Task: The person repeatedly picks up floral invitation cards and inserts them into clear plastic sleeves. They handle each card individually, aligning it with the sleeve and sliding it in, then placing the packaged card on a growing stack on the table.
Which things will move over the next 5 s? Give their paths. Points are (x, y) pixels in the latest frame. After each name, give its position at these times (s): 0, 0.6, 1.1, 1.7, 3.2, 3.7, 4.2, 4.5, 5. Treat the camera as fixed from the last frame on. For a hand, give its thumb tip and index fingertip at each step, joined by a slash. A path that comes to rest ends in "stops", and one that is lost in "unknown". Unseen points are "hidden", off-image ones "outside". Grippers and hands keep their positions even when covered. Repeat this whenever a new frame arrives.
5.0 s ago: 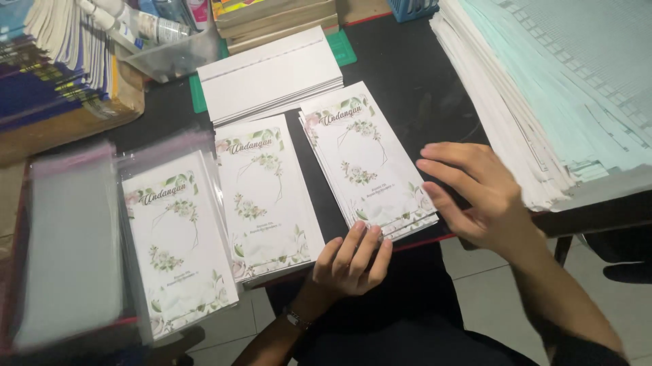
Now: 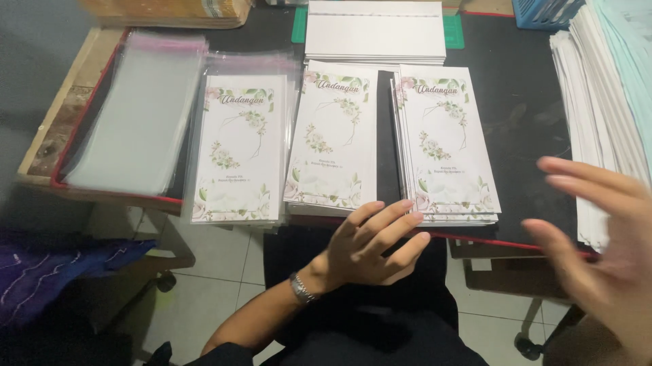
floral invitation card: (447, 140) (447, 140) (447, 140) (461, 132) (501, 42) (497, 40) (507, 39) (477, 60) (447, 81)
clear plastic sleeve: (138, 114) (138, 114) (138, 114) (142, 114) (253, 244) (332, 200) (332, 196) (325, 186) (320, 188)
left hand: (416, 246)/(423, 234) (293, 185)/(277, 158) (179, 100)/(158, 93) (130, 94)/(108, 91) (262, 176)/(251, 86) (353, 182)/(351, 156) (346, 187)/(339, 147) (330, 170)/(317, 130) (322, 170)/(257, 88)
right hand: (503, 220)/(525, 177) (482, 198)/(490, 156) (441, 86)/(468, 52) (441, 108)/(486, 39) (535, 15)/(528, 12) (537, 12)/(538, 22) (567, 31)/(533, 90) (528, 40)/(553, 96) (490, 58)/(499, 6)

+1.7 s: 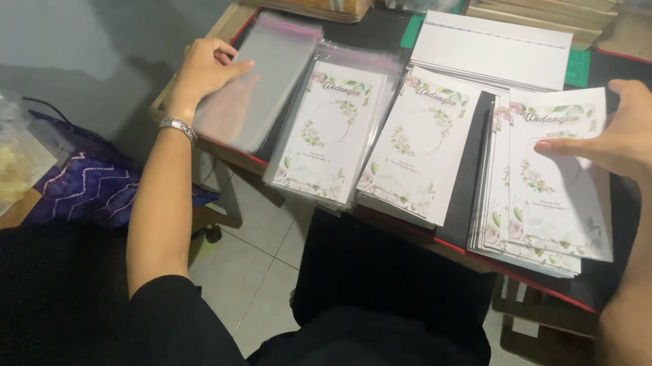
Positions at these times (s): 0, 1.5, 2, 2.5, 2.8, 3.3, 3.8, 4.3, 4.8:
floral invitation card: (560, 173) (648, 87) outside outside (630, 95) (596, 107) (586, 106) (601, 103) (636, 78)
clear plastic sleeve: (255, 83) (353, 209) (422, 196) (431, 189) (428, 178) (422, 179) (418, 181) (420, 182) (425, 184)
left hand: (251, 65)/(234, 58) (368, 156)/(390, 74) (442, 187)/(449, 161) (440, 187)/(448, 148) (430, 167)/(431, 127) (424, 165)/(386, 78) (425, 170)/(399, 88) (423, 166)/(404, 95) (426, 171)/(417, 110)
right hand: (541, 143)/(618, 84) outside outside outside outside (640, 97)/outside (618, 92)/(627, 87) (643, 90)/outside outside

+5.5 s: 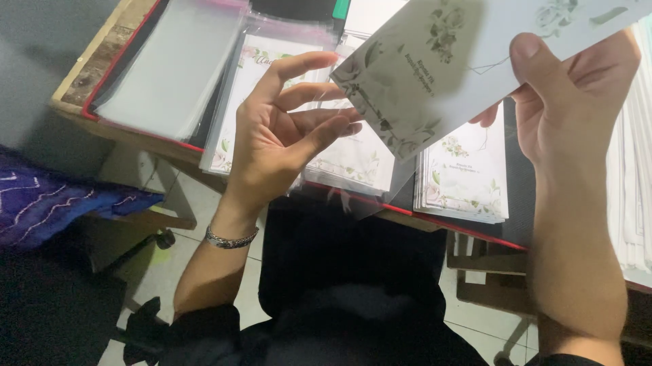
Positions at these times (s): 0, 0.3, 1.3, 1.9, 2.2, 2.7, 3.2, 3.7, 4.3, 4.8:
floral invitation card: (487, 43) (501, 37) (477, 44) (478, 55) (493, 49) (475, 59) (499, 36) (463, 53) (490, 34) (499, 27)
clear plastic sleeve: (351, 144) (352, 143) (355, 149) (356, 147) (357, 148) (358, 151) (359, 147) (357, 150) (356, 150) (361, 158)
left hand: (348, 123)/(331, 62) (345, 130)/(336, 72) (360, 141)/(350, 92) (343, 125)/(341, 78) (346, 130)/(346, 79) (359, 147)/(349, 77) (352, 136)/(350, 82) (347, 134)/(341, 78) (343, 122)/(343, 77) (343, 119)/(343, 80)
right hand: (519, 37)/(519, 37) (545, 27)/(569, 14) (504, 42)/(510, 22) (509, 53)/(533, 94) (525, 49)/(543, 51) (506, 57)/(515, 73) (541, 37)/(591, 58) (494, 55)/(496, 58) (520, 28)/(523, 45) (526, 20)/(533, 14)

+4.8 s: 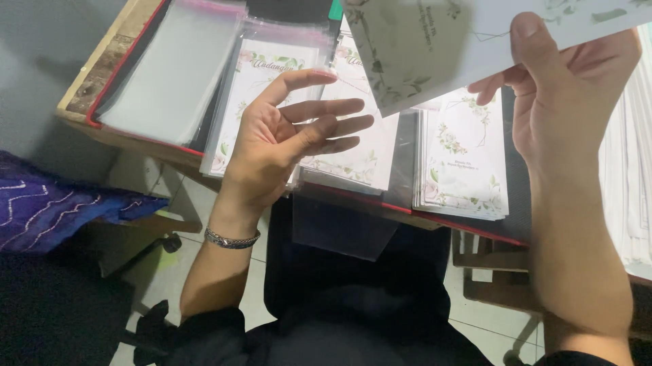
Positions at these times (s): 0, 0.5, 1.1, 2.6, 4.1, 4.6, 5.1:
floral invitation card: (489, 22) (479, 25) (457, 39) (389, 145) (404, 125) (392, 149) (388, 147)
clear plastic sleeve: (354, 158) (353, 156) (350, 152) (379, 158) (400, 131) (398, 143) (397, 140)
left hand: (335, 120)/(335, 81) (330, 121)/(331, 78) (325, 115)/(322, 75) (369, 136)/(371, 99) (372, 157)/(383, 127) (376, 168)/(387, 137) (377, 163)/(385, 131)
right hand: (515, 14)/(523, 8) (499, 21)/(541, 87) (477, 44)/(488, 94) (424, 119)/(430, 113) (447, 102)/(454, 89) (443, 102)/(451, 88) (441, 96)/(450, 83)

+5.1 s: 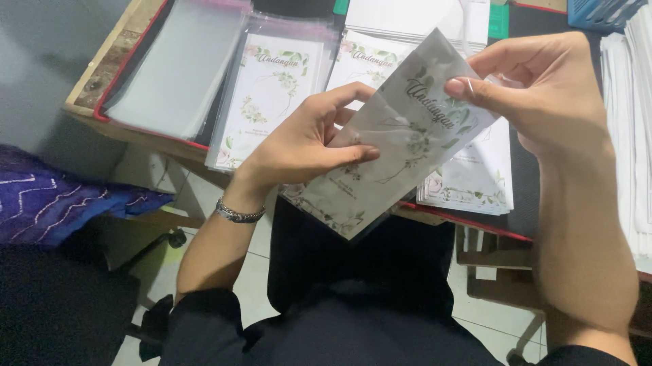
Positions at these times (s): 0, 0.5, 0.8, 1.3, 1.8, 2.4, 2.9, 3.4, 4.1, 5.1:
floral invitation card: (392, 137) (391, 135) (385, 106) (410, 81) (250, 64) (261, 98) (278, 101) (261, 91) stops
clear plastic sleeve: (401, 130) (401, 124) (389, 95) (416, 71) (254, 54) (266, 88) (278, 91) (267, 83) stops
floral invitation card: (470, 137) (470, 137) (470, 137) (470, 137) (470, 137) (470, 137) (470, 137) (470, 137) (470, 137) (480, 106)
left hand: (382, 153)/(389, 121) (372, 147)/(379, 100) (365, 123)/(346, 57) (359, 120)/(356, 88) (220, 89)/(203, 54) (236, 104)/(222, 84) (294, 135)/(296, 119) (291, 156)/(281, 131) (259, 115)/(254, 100) (175, 60)/(154, 19)
right hand: (446, 86)/(455, 74) (535, 6)/(534, 1) (444, 84)/(463, 76) (471, 48)/(491, 58) (493, 19)/(493, 3) (455, 48)/(458, 24) (447, 56)/(447, 38) (444, 56)/(441, 46) (475, 60)/(490, 44) (475, 111)/(539, 43)

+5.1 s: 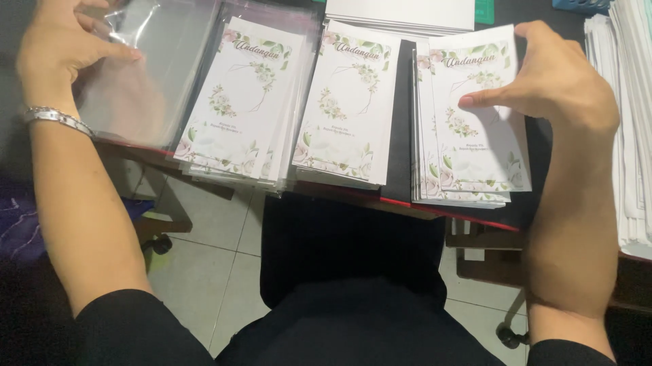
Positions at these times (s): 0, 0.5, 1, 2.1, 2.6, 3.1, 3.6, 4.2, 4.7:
floral invitation card: (479, 110) (487, 90) (486, 84) outside outside (466, 17) (463, 36) (471, 38) (455, 52)
clear plastic sleeve: (130, 69) (95, 69) (105, 164) (382, 159) (379, 151) (362, 160) (360, 163) (359, 172) (354, 175)
left hand: (138, 60)/(108, 14) (83, 13)/(83, 18) outside (344, 102)/(341, 55) (334, 95)/(327, 46) (321, 89)/(286, 38) (319, 98)/(291, 35) (320, 108)/(298, 43) (324, 110)/(306, 46)
right hand: (465, 105)/(526, 30) (478, 44)/(475, 41) (520, 41)/(503, 38) outside outside/(502, 62) (485, 21)/(466, 44) (487, 28)/(518, 80) (492, 26)/(514, 80) (482, 37)/(473, 48)

